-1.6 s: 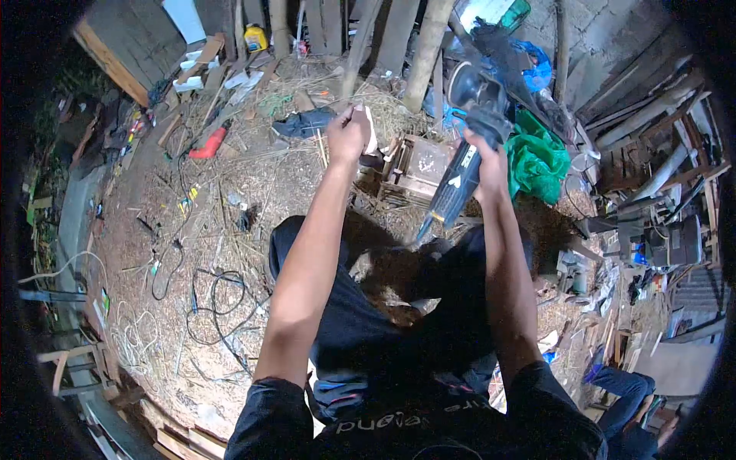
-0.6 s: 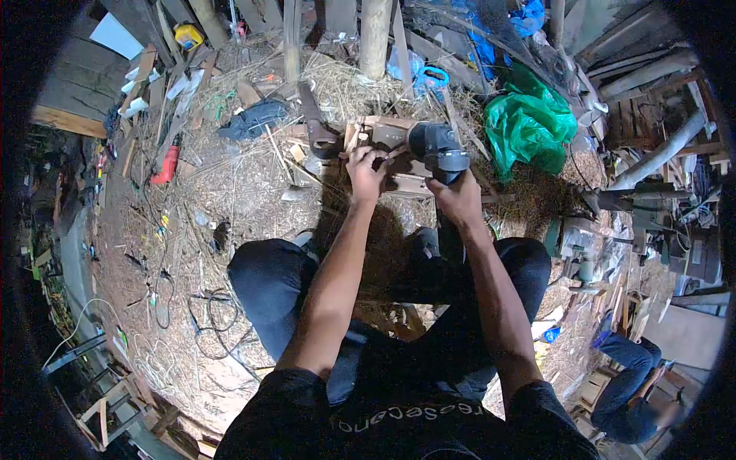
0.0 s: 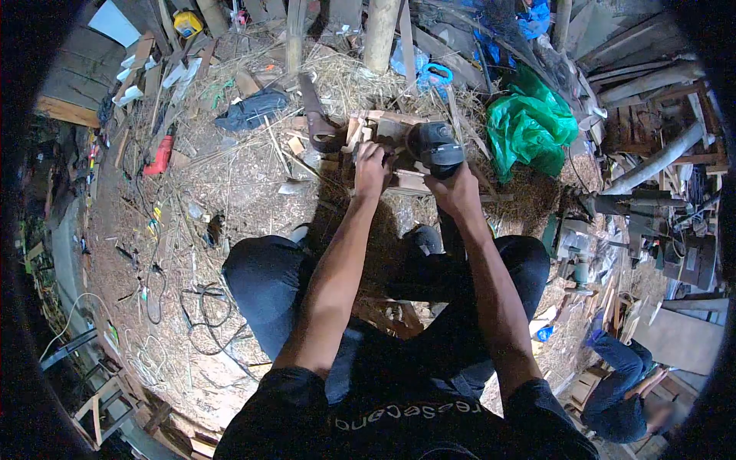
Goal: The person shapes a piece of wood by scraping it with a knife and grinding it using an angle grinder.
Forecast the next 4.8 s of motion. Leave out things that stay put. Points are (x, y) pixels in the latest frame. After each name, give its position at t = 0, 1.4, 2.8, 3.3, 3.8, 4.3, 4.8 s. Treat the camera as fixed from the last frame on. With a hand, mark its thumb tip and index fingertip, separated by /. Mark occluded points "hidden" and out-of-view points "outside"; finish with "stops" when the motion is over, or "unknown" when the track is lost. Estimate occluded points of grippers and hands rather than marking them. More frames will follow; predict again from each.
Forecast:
black cordless angle grinder: (442, 160) (435, 161) (414, 179) (386, 203) (371, 223) (373, 220) (377, 216)
small pale wood piece: (392, 154) hidden (219, 154) (253, 177) (256, 182) (264, 185) (266, 184)
left hand: (385, 163)/(383, 152) (381, 153)/(383, 146) (201, 122)/(220, 120) (250, 129)/(273, 128) (256, 119)/(277, 115) (265, 129)/(293, 119) (269, 125)/(294, 121)
right hand: (428, 177)/(451, 166) (424, 183)/(448, 168) (376, 213)/(383, 172) (356, 249)/(362, 201) (356, 273)/(357, 228) (363, 267)/(365, 223) (364, 265)/(368, 220)

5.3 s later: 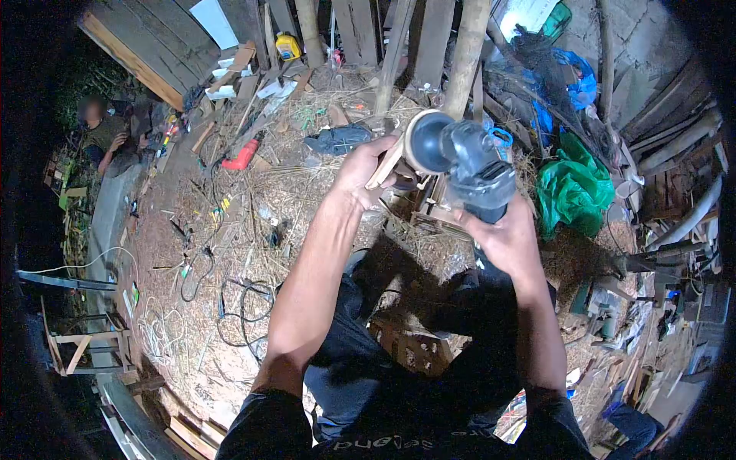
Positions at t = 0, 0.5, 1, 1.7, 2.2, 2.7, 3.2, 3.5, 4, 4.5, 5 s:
black cordless angle grinder: (480, 184) (491, 179) (475, 191) (461, 200) (462, 197) (455, 200) (477, 184) (468, 195) (495, 176) (502, 181) (515, 192)
small pale wood piece: (386, 163) (394, 166) (385, 168) (374, 177) (374, 171) (369, 172) (383, 162) (380, 173) (383, 153) (390, 134) (412, 146)
left hand: (395, 138)/(407, 141) (397, 138)/(409, 146) (398, 140)/(411, 142) (389, 135)/(409, 136) (386, 131)/(402, 133) (385, 131)/(400, 131) (389, 136)/(400, 141) (391, 136)/(406, 139) (377, 128)/(383, 130) (360, 123)/(363, 121) (391, 143)/(391, 136)
right hand: (460, 212)/(471, 184) (469, 206)/(480, 183) (457, 218)/(467, 192) (448, 232)/(456, 201) (446, 229)/(453, 200) (441, 234)/(448, 203) (460, 210)/(471, 183) (454, 226)/(462, 197) (475, 194)/(488, 177) (482, 199)/(493, 183) (499, 200)/(510, 190)

